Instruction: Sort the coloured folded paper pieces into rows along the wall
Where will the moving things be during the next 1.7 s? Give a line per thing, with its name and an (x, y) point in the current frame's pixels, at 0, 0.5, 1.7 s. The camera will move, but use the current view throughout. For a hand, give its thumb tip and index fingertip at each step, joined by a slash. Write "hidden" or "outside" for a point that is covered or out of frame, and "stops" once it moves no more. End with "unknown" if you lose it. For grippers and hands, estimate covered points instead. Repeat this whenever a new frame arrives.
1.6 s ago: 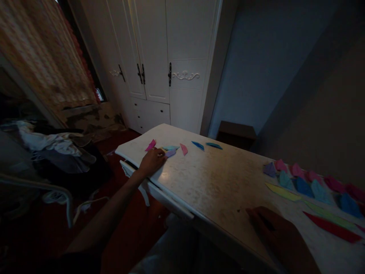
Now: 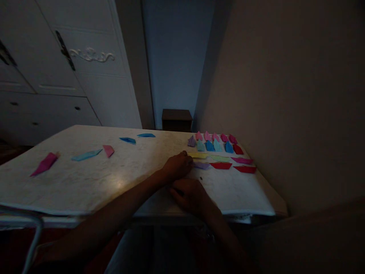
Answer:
left hand: (192, 165)/(192, 164) (180, 167)/(182, 163) (98, 173)/(107, 173)
right hand: (171, 191)/(174, 195) (170, 188)/(174, 194) (127, 143)/(127, 136)

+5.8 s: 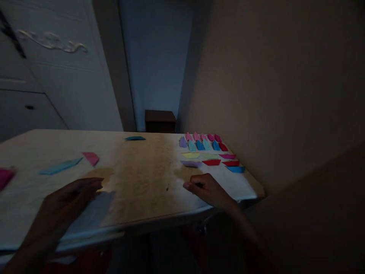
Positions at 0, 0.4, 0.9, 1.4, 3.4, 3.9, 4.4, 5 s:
light blue paper boat: (60, 166) (60, 166) (64, 166) (67, 163) (219, 171) (218, 170) (214, 171) (214, 171)
left hand: (97, 183)/(99, 182) (98, 185)/(103, 183) (55, 174)/(59, 167) (52, 171)/(58, 165) (216, 172)/(210, 166) (216, 175)/(209, 169) (206, 162)/(203, 165) (104, 177)/(90, 197)
right hand: (184, 184)/(197, 194) (161, 187)/(178, 196) (162, 190)/(178, 198) (162, 191)/(177, 200) unknown

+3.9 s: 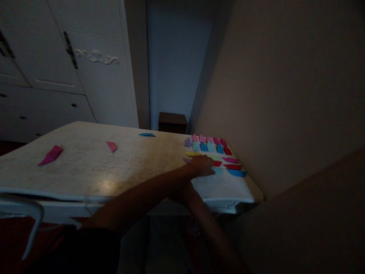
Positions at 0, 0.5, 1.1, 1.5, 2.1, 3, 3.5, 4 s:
blue paper boat: (147, 135) (147, 135) (147, 135) (145, 136) (147, 138) (183, 164) (195, 173) (190, 170)
left hand: (215, 175)/(209, 169) (205, 160)/(203, 163) (120, 160)/(109, 172) (109, 167)/(99, 171) (107, 163)/(96, 169) (110, 159)/(96, 169) stops

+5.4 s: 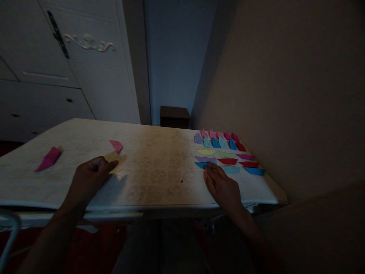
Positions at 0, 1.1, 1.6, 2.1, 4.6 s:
magenta paper boat: (49, 159) (45, 162) (56, 160) (92, 161) (250, 180)
left hand: (118, 162)/(102, 175) (46, 162)/(32, 169) (51, 166)/(51, 162) (74, 169)/(74, 172) (243, 165)/(243, 160)
right hand: (208, 175)/(204, 168) (209, 186)/(208, 188) (220, 189)/(205, 182) unknown

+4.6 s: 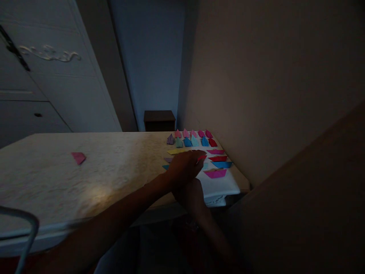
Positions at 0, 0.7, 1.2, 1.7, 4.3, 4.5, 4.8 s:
pink paper boat: (79, 158) (79, 158) (79, 158) (79, 161) (188, 175) stops
left hand: (202, 161)/(204, 156) (77, 187)/(65, 196) (48, 186)/(38, 196) (46, 186)/(36, 195) (63, 182)/(50, 188) unknown

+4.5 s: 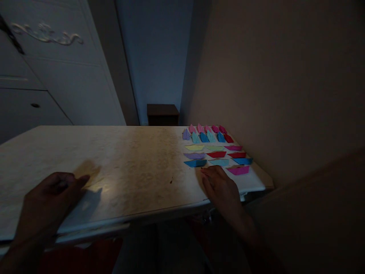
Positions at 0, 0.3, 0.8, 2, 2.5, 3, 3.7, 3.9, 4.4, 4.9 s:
right hand: (204, 175)/(200, 173) (161, 173)/(168, 185) (141, 180)/(152, 194) stops

